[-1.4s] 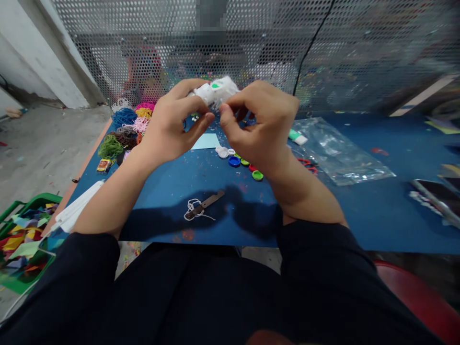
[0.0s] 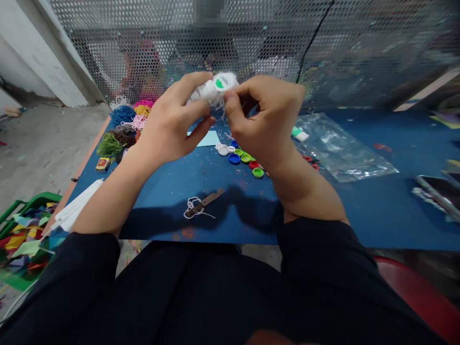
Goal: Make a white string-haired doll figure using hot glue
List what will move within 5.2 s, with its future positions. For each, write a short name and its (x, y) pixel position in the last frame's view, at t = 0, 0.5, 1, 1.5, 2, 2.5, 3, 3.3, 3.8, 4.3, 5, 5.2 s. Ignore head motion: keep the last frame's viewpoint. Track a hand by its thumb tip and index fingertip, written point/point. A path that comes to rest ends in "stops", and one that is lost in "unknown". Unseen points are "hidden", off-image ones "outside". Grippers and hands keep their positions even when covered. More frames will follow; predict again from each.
white yarn doll: (214, 89) (211, 144) (197, 175) stops
metal knife blade: (204, 202) (204, 202) (203, 207) (216, 195) (201, 229) (213, 214) (227, 192) (209, 227) (229, 170) (228, 172) (226, 178) (225, 178)
long white yarn strand: (195, 205) (195, 205) (195, 205) (197, 195) (197, 202) (196, 205) (196, 202) (199, 203) (196, 197) (198, 195) (194, 201) (192, 200)
left hand: (213, 127)/(216, 125) (208, 155)/(203, 158) (183, 187)/(191, 187) (188, 190)/(194, 190) (187, 195)/(200, 193) (199, 199)/(205, 197) (199, 197)/(196, 206) (199, 202)/(193, 211) (203, 196)/(206, 199) (210, 194)/(204, 202) (201, 194)/(198, 203) (200, 190)/(197, 199)
right hand: (229, 93)/(226, 109) (240, 119)/(230, 126) (215, 198)/(216, 199) (218, 191)/(216, 196) (202, 216)/(204, 215) (204, 201)/(205, 204) (215, 187)/(215, 184) (204, 203)/(199, 198) (203, 185)/(204, 191) (200, 187)/(203, 190) (198, 190)/(204, 193) (204, 187)/(208, 189)

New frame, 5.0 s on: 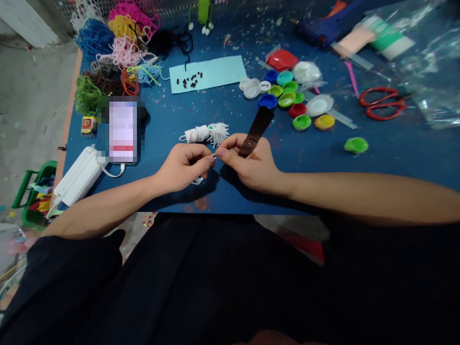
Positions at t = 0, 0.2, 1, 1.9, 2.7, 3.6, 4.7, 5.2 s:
white yarn doll: (206, 134) (206, 134) (206, 134) (206, 134) (206, 134) (209, 133) (191, 112) hidden
metal knife blade: (255, 134) (255, 133) (225, 135) (263, 91) (279, 117) (218, 179) (219, 176) (219, 176)
long white yarn strand: (205, 169) (203, 167) (192, 168) (207, 163) (202, 174) (197, 171) stops
blue hot glue gun: (331, 26) (331, 26) (331, 26) (331, 26) (331, 26) (331, 26) outside hidden
left hand: (214, 159)/(210, 170) (213, 155)/(209, 166) (200, 139)/(199, 153) (209, 162)/(205, 174) (218, 183)/(224, 176) (205, 146)/(200, 148) (174, 113)/(174, 127) unknown
right hand: (211, 156)/(218, 157) (221, 151)/(224, 151) (233, 134)/(227, 135) (251, 116)/(252, 125) (243, 126)/(235, 132) (219, 197)/(211, 158) outside unknown

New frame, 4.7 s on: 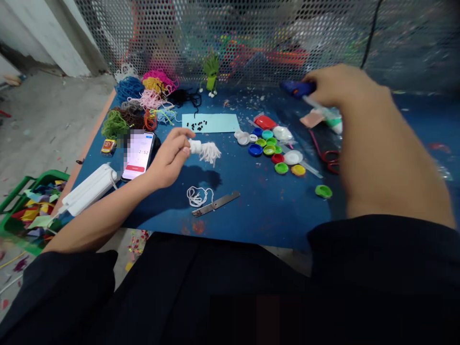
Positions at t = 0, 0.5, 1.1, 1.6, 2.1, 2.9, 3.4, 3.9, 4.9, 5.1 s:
white yarn doll: (202, 149) (283, 78) (267, 92) (266, 94) (267, 96) (268, 94) (268, 93) (264, 87) outside outside
blue hot glue gun: (303, 88) hidden outside outside outside outside outside hidden hidden hidden
short white yarn piece: hidden hidden hidden hidden hidden hidden hidden hidden (314, 6) (292, 22)
left hand: (189, 149)/(187, 157) (291, 40)/(233, 74) (266, 70)/(236, 84) (268, 63)/(239, 84) (270, 72)/(239, 84) (271, 77)/(240, 84) (269, 75)/(243, 84) (261, 84)/(239, 87) (287, 27)/(270, 22) (287, 28)/(258, 21)

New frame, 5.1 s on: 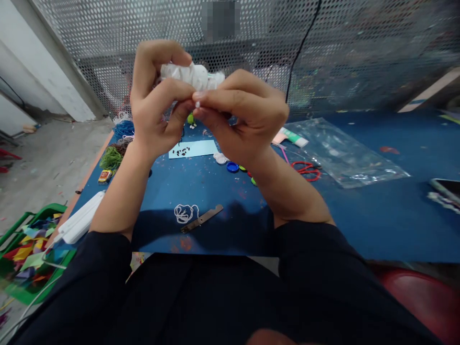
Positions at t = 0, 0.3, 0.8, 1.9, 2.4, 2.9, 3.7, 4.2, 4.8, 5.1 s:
white yarn doll: (192, 77) (194, 83) (190, 85) (197, 88) (177, 67) (161, 97) (167, 156) (182, 169) (196, 188) (195, 188)
metal knife blade: (203, 218) (203, 218) (203, 218) (203, 218) (203, 218) (203, 218) (203, 218) (203, 218) (206, 225) (218, 193)
long white yarn strand: (185, 213) (185, 213) (185, 213) (185, 213) (185, 213) (185, 213) (185, 213) (185, 213) (185, 213) (200, 218)
short white yarn piece: (198, 103) (195, 108) (208, 96) hidden hidden hidden hidden hidden hidden hidden
left hand: (192, 108)/(191, 98) (192, 119)/(195, 105) (199, 133)/(194, 113) (191, 130)/(182, 115) (176, 109)/(179, 93) (176, 131)/(180, 120) (162, 161)/(162, 156) (172, 176)/(178, 171) (185, 193)/(194, 187) (199, 214)/(203, 209)
right hand: (199, 114)/(187, 102) (198, 117)/(189, 112) (219, 99)/(210, 105) (215, 92)/(215, 110) (223, 94)/(217, 111) (228, 86)/(216, 104) (226, 184)/(227, 189) (218, 202)/(216, 200) (212, 217)/(218, 215) (220, 197)/(224, 193)

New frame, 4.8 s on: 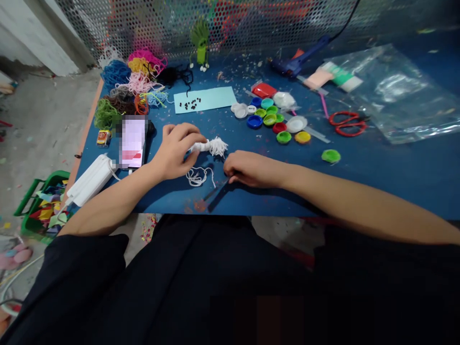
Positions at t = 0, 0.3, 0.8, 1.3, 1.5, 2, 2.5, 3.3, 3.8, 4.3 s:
metal knife blade: (219, 187) (236, 151) (235, 181) (226, 192) (223, 189) (243, 181) (248, 175) (245, 179) stops
long white yarn strand: (199, 176) (213, 180) (220, 180) (220, 176) (220, 175) (220, 171) (222, 171) (198, 178) stops
left hand: (196, 154)/(206, 145) (211, 176)/(216, 171) (214, 171)/(219, 175) (216, 169)/(219, 172) (217, 170)/(219, 172) (222, 173)/(225, 172) (225, 172)/(220, 180) (142, 169)/(127, 153) (140, 170)/(123, 155) (140, 171)/(129, 161)
right hand: (226, 179)/(232, 177) (238, 156)/(241, 151) (220, 181)/(226, 173) (221, 176)/(222, 177) (223, 174)/(222, 176) (222, 172)/(224, 173) (219, 175)/(228, 173) (225, 174)/(230, 175) stops

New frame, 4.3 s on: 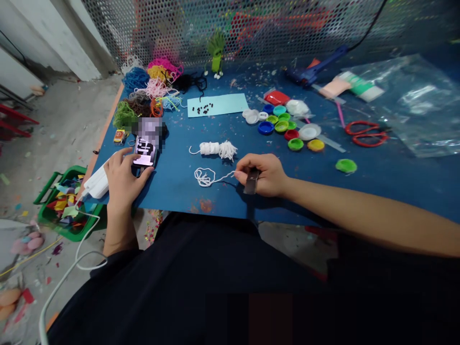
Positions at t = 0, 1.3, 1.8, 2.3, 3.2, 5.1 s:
metal knife blade: (252, 180) (251, 178) (247, 177) (246, 188) stops

